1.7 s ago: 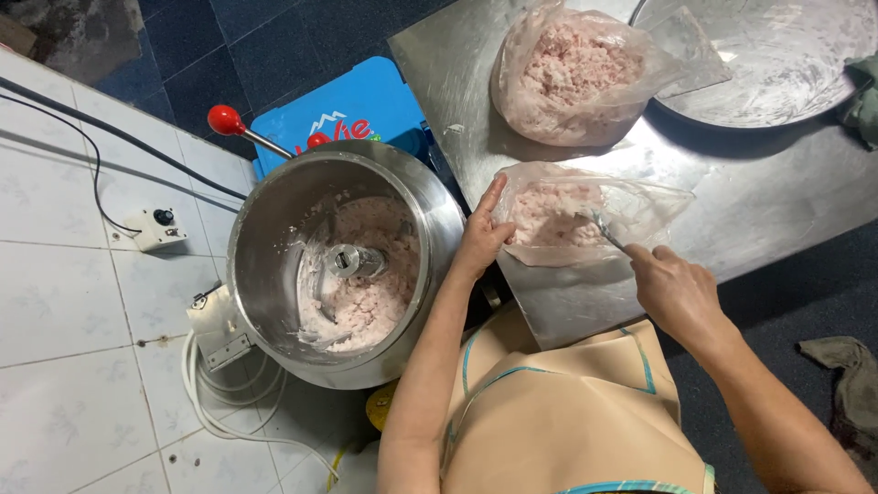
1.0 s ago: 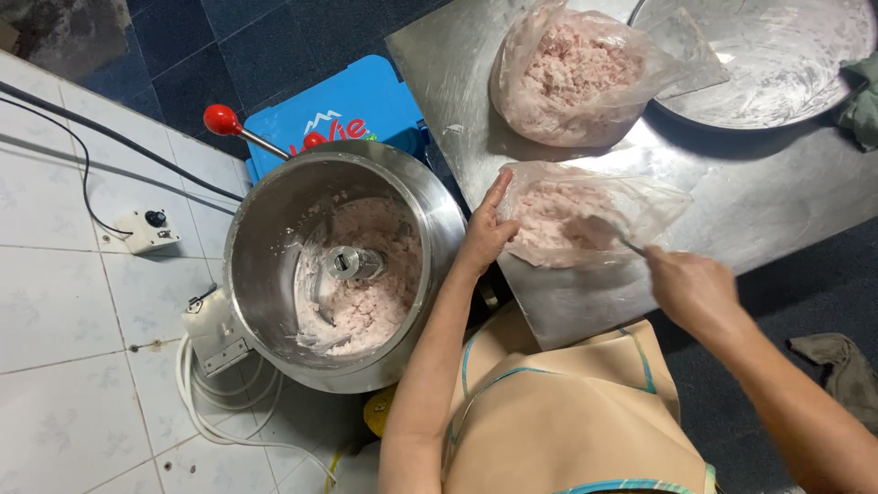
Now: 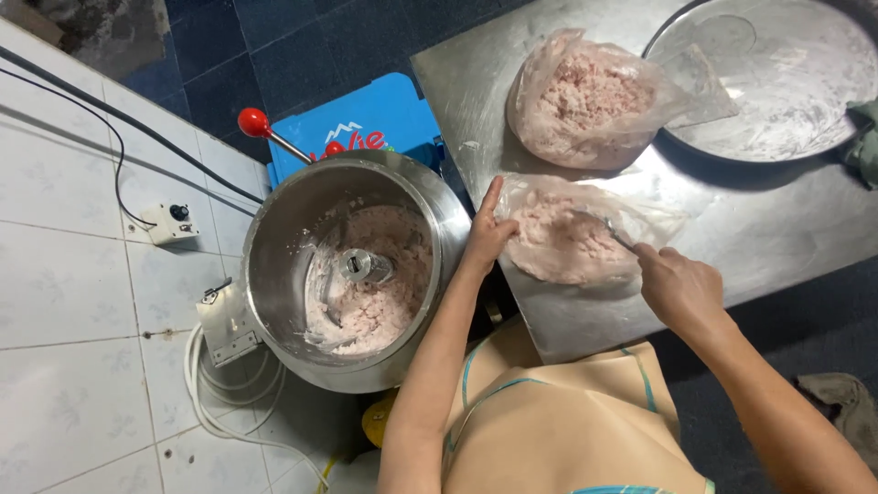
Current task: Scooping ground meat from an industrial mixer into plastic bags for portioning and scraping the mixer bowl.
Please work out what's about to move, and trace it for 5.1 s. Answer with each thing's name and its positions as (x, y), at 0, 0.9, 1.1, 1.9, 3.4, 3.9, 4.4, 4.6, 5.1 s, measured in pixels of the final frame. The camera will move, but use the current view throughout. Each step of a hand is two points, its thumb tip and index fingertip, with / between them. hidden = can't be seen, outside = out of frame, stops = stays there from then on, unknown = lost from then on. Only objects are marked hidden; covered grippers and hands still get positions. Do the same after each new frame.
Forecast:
metal spoon: (612, 231) (455, 244) (386, 278) (379, 307) hidden hidden hidden (392, 277) (393, 280)
left hand: (515, 223)/(498, 175) (267, 286)/(232, 272) (283, 292)/(260, 274) (282, 291)/(258, 272) (246, 287)/(223, 277) (284, 281)/(238, 271) (316, 262)/(280, 240) (297, 272)/(284, 255) (285, 280)/(264, 259)
right hand: (649, 264)/(636, 249) (501, 253)/(498, 261) (418, 276)/(424, 276) (401, 303)/(402, 299) (383, 245)/(390, 243) unknown

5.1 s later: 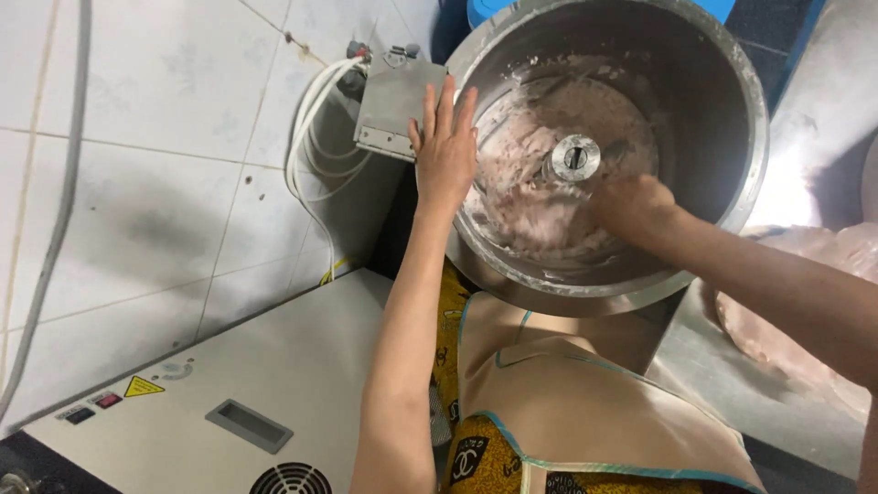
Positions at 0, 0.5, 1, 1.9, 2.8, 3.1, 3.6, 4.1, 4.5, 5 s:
metal spoon: (550, 203) (552, 209) (520, 206) (534, 214) (603, 216) (721, 259) outside outside (877, 362) outside
left hand: (474, 130)/(475, 90) (471, 127)/(471, 89) (473, 126)/(474, 88) (471, 126)/(473, 88) (475, 122)/(472, 87) (474, 127)/(471, 90) (466, 128)/(458, 90) stops
right hand: (606, 212)/(568, 197) (586, 222)/(589, 230) (549, 224)/(548, 230) (546, 224)/(556, 228) (641, 223)/(647, 243) (772, 290)/(765, 314) outside outside outside/(863, 406) outside

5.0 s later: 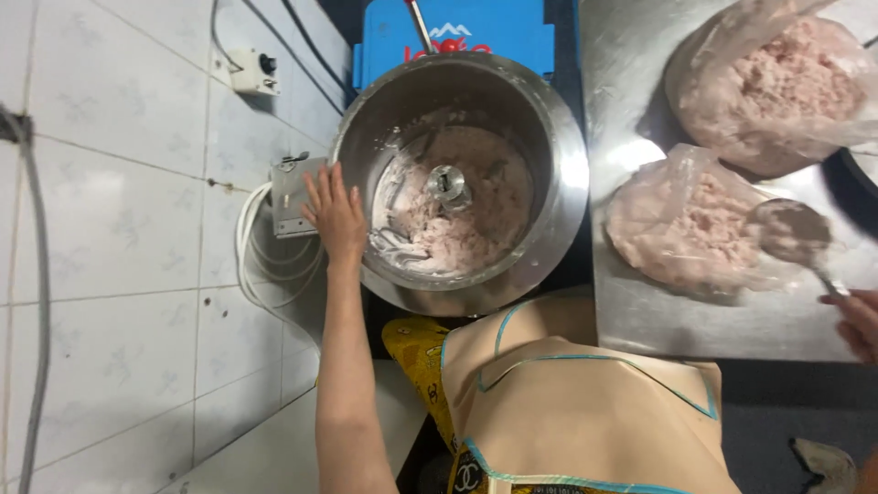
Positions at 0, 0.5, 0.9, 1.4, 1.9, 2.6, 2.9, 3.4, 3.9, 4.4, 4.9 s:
metal spoon: (816, 266) (836, 271) (541, 142) (473, 153) (430, 160) (472, 148) (416, 166) (423, 184) (431, 205) (440, 230) (493, 191)
right hand: (841, 294)/(819, 304) (863, 308)/(830, 308) (586, 161)/(589, 163) (491, 138)/(496, 144) (443, 168)/(450, 169) (476, 155)/(494, 159) (423, 173)/(439, 175) (440, 228)/(446, 231) (475, 230)/(476, 231) (449, 226)/(457, 232) (521, 193)/(522, 212)

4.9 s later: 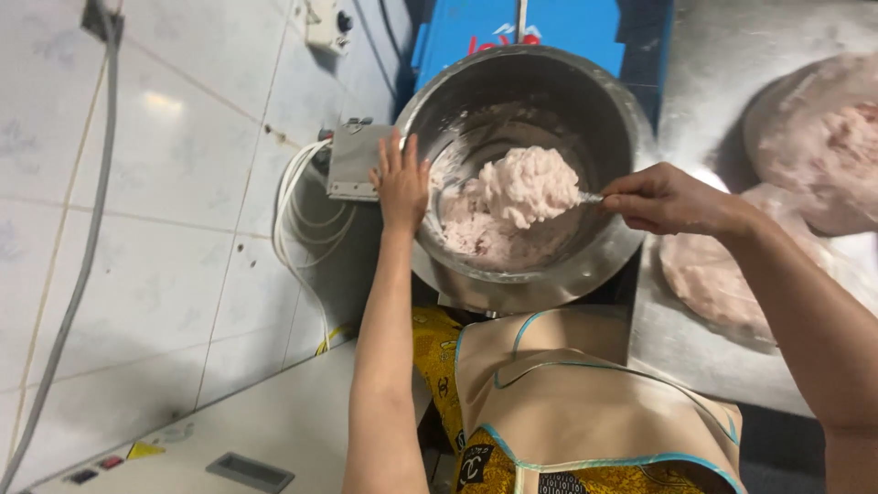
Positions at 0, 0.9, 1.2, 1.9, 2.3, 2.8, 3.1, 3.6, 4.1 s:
metal spoon: (576, 198) (875, 329) (763, 295) (787, 275) (794, 292) (790, 302) (804, 304) (789, 304) (803, 308)
left hand: (427, 161)/(414, 136) (647, 226)/(659, 184) (784, 271)/(784, 206) (748, 242)/(779, 192) (762, 238)/(793, 183) (725, 236)/(751, 187) (724, 229)/(748, 183) (737, 234)/(765, 187) (742, 232)/(758, 186)
right hand: (607, 205)/(601, 224) outside (774, 323)/(767, 306) (795, 306)/(790, 297) (795, 331)/(790, 316) (790, 346)/(786, 328) (806, 345)/(802, 324) (792, 345)/(784, 329) (812, 350)/(806, 331)

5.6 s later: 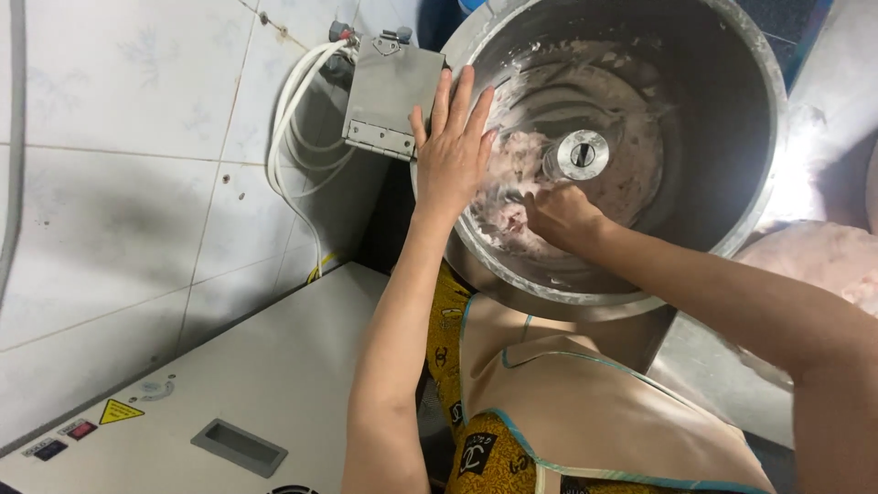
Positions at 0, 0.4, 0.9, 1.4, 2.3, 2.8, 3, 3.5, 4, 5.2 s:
metal spoon: (519, 199) (556, 204) (548, 223) (559, 214) (567, 236) (550, 230) (555, 221) (645, 230) outside (830, 339)
left hand: (488, 135)/(492, 89) (487, 138)/(491, 87) (484, 137)/(488, 88) (483, 137)/(489, 89) (485, 136)/(491, 86) (488, 129)/(489, 86) (490, 124)/(488, 83) (491, 120)/(489, 81) (484, 118)/(480, 81) (477, 117)/(471, 78)
right hand: (546, 206)/(546, 209) (591, 224)/(585, 215) (582, 230)/(557, 220) (589, 222)/(588, 229) (582, 237)/(593, 245) (570, 234)/(561, 236) (577, 229)/(565, 237) (694, 256)/(677, 277) outside (823, 383)/(818, 377)

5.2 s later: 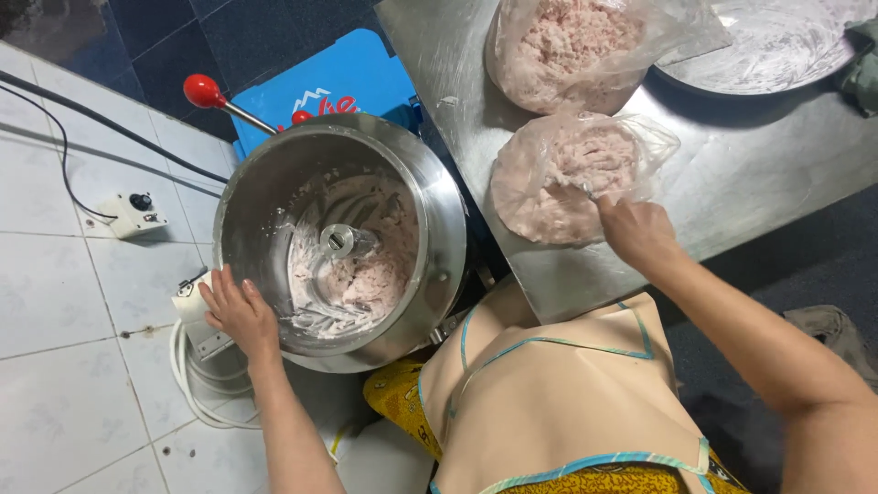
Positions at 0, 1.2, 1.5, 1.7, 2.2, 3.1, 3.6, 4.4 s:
metal spoon: (587, 191) (568, 179) (592, 194) (585, 186) (641, 171) (464, 248) (399, 276) hidden
left hand: (243, 282)/(226, 267) (520, 158)/(519, 112) (519, 165)/(519, 119) (523, 163)/(520, 120) (488, 159)/(483, 127) (273, 271)/(255, 252) stops
right hand: (616, 218)/(612, 217) (607, 206)/(579, 179) (643, 212)/(604, 200) (618, 203)/(601, 195) (682, 192)/(671, 184) (381, 259)/(386, 262) (420, 263)/(422, 264) (424, 230)/(415, 238)

